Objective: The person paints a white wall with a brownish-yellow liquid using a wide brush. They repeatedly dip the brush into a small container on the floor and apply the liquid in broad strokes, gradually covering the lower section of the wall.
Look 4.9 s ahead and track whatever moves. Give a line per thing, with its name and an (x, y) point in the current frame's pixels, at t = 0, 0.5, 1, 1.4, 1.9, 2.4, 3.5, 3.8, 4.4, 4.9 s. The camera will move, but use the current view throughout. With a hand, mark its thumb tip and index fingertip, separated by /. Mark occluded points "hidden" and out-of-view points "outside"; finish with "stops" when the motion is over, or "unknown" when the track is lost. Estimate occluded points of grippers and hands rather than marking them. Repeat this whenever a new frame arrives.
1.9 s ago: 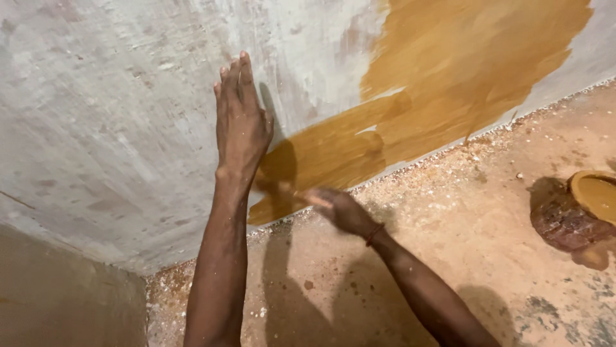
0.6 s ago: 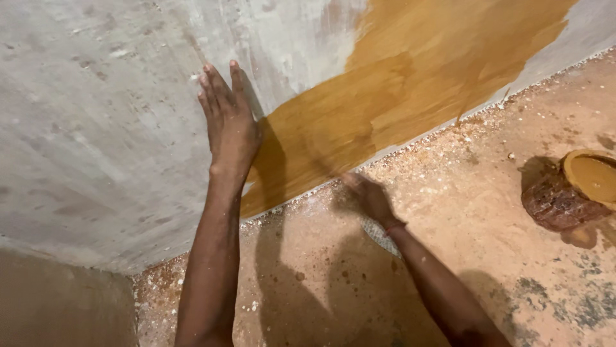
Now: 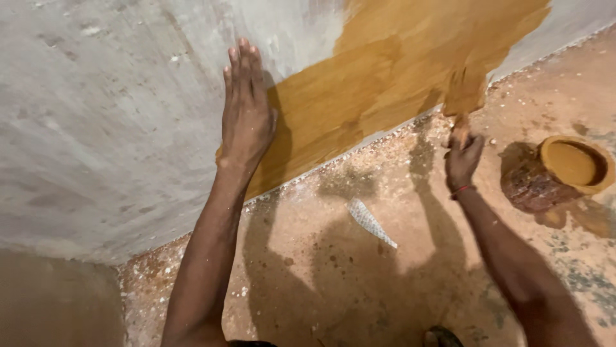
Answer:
wide wooden paintbrush: (463, 106) (372, 103) (438, 69) (372, 118) (466, 101) (324, 182) (366, 157) (430, 132) (334, 149) (363, 128)
left hand: (256, 104)/(250, 49) (306, 95)/(278, 35) (308, 106)/(290, 50) (335, 107)/(313, 54) (328, 117)/(312, 66) (337, 119)/(323, 68) (329, 118)/(313, 69) (298, 131)/(282, 81) (288, 116)/(259, 60) (291, 117)/(263, 59)
right hand: (453, 133)/(461, 134) (389, 123)/(385, 110) (450, 91)/(449, 87) (400, 135)/(400, 116) (453, 114)/(462, 114) (356, 191)/(350, 183) (377, 171)/(382, 169) (420, 149)/(426, 148) (363, 169)/(364, 160) (379, 150)/(380, 142)

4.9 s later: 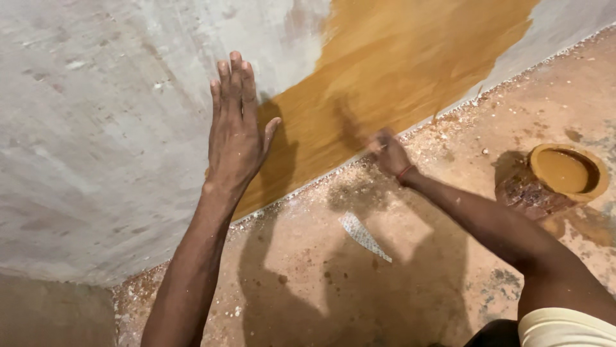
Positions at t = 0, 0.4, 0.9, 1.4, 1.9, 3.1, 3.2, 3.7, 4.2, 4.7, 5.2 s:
wide wooden paintbrush: (354, 130) (368, 105) (337, 123) (473, 69) (387, 119) (429, 130) (444, 128) (337, 189) (441, 107) (382, 99) (370, 115)
left hand: (278, 121)/(244, 65) (283, 116)/(249, 60) (294, 113)/(262, 54) (311, 112)/(288, 56) (369, 108)/(345, 57) (371, 124)/(357, 76) (370, 124)/(354, 77) (365, 117)/(350, 65) (351, 109)/(335, 53) (352, 97)/(331, 33) (338, 92)/(309, 32)
right hand: (371, 152)/(372, 143) (392, 119)/(392, 110) (364, 140)/(363, 126) (466, 91)/(478, 78) (413, 138)/(414, 128) (431, 144)/(433, 141) (438, 154)/(448, 147) (358, 203)/(358, 194) (441, 130)/(450, 125) (406, 113)/(403, 113) (390, 129)/(389, 121)

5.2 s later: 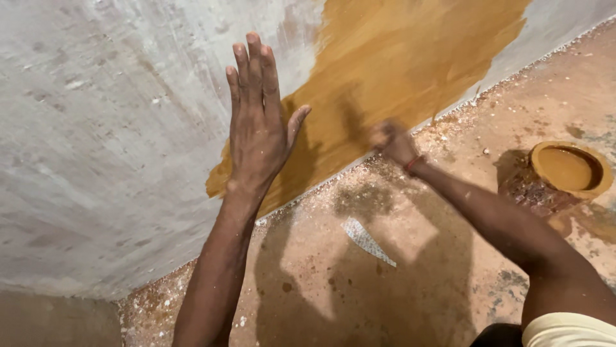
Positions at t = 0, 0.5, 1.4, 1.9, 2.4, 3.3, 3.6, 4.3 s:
wide wooden paintbrush: (356, 123) (414, 103) outside outside outside (598, 271) (611, 266) (568, 245)
small paint-stained can: (560, 177) (560, 177) (560, 177) (560, 177) (557, 184) (529, 201) (486, 212) (407, 242)
left hand: (308, 109)/(263, 55) (315, 108)/(274, 54) (470, 180)/(474, 181) (485, 158)/(473, 169) (545, 154)/(528, 141) (565, 202)/(537, 186) (522, 178)/(482, 198) (429, 216)/(408, 218)
right hand: (377, 136)/(376, 129) (430, 116)/(433, 106) outside (581, 285)/(585, 294) (590, 280)/(593, 289) (566, 281)/(574, 291) (579, 278)/(586, 288) (571, 284)/(574, 283)

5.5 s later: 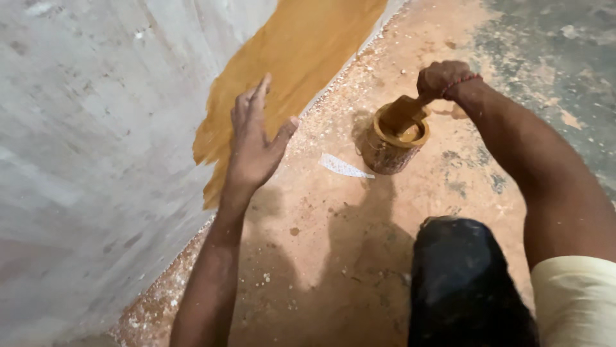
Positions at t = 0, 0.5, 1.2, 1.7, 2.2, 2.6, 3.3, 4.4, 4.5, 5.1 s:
wide wooden paintbrush: (404, 112) (402, 112) (418, 114) (440, 113) (457, 101) (448, 109) (360, 22) (268, 25) (219, 70) (321, 19)
left hand: (298, 122)/(266, 74) (291, 106)/(264, 54) (357, 105)/(344, 61) (355, 108)/(343, 65) (352, 107)/(340, 64) (349, 105)/(334, 64) (116, 103)/(34, 43) (65, 129)/outside (64, 114)/outside (106, 126)/(40, 60)
right hand: (421, 104)/(425, 96) (405, 97)/(406, 93) (445, 109)/(439, 102) (472, 111)/(462, 106) (490, 96)/(486, 92) (475, 100)/(479, 111) (392, 56)/(383, 37) (289, 53)/(287, 43) (260, 96)/(257, 83) (331, 51)/(333, 39)

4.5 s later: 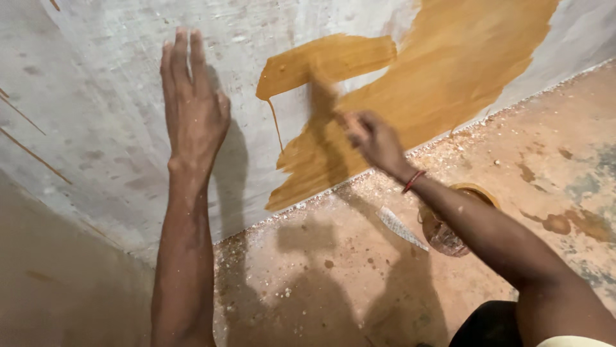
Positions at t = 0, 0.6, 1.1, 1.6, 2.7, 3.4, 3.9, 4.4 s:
wide wooden paintbrush: (327, 101) (431, 89) (271, 175) (367, 132) (394, 67) (400, 42) (316, 99) (442, 68)
left hand: (216, 94)/(194, 34) (234, 112)/(221, 57) (241, 98)/(228, 44) (231, 114)/(221, 60) (237, 56)/outside (243, 30)/outside (262, 38)/outside (268, 51)/outside
right hand: (351, 132)/(352, 121) (429, 118)/(435, 109) (308, 199)/(303, 181) (366, 164)/(375, 156) (399, 105)/(404, 98) (413, 82)/(418, 73) (370, 139)/(356, 117) (447, 102)/(450, 92)

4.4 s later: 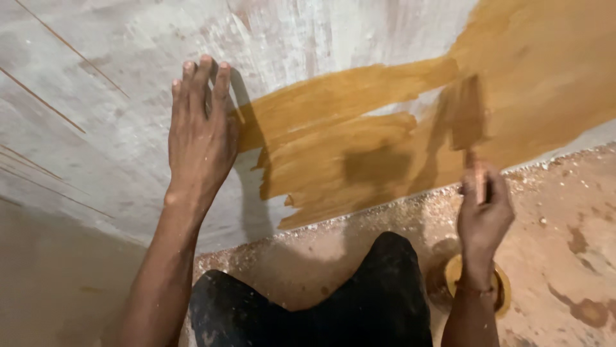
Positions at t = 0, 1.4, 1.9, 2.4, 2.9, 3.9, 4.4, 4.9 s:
wide wooden paintbrush: (472, 130) (316, 183) (496, 146) (326, 201) (412, 175) (334, 202) (543, 151) (410, 135)
left hand: (221, 119)/(224, 65) (250, 122)/(250, 62) (236, 128)/(248, 75) (248, 129)/(252, 75) (239, 130)/(236, 75) (249, 128)/(254, 74) (236, 106)/(243, 47) (249, 100)/(253, 28)
right hand: (464, 179)/(475, 164) (359, 226)/(353, 204) (484, 188)/(499, 177) (358, 232)/(357, 216) (409, 212)/(416, 203) (359, 239)/(366, 223) (528, 186)/(542, 177) (445, 175)/(445, 155)

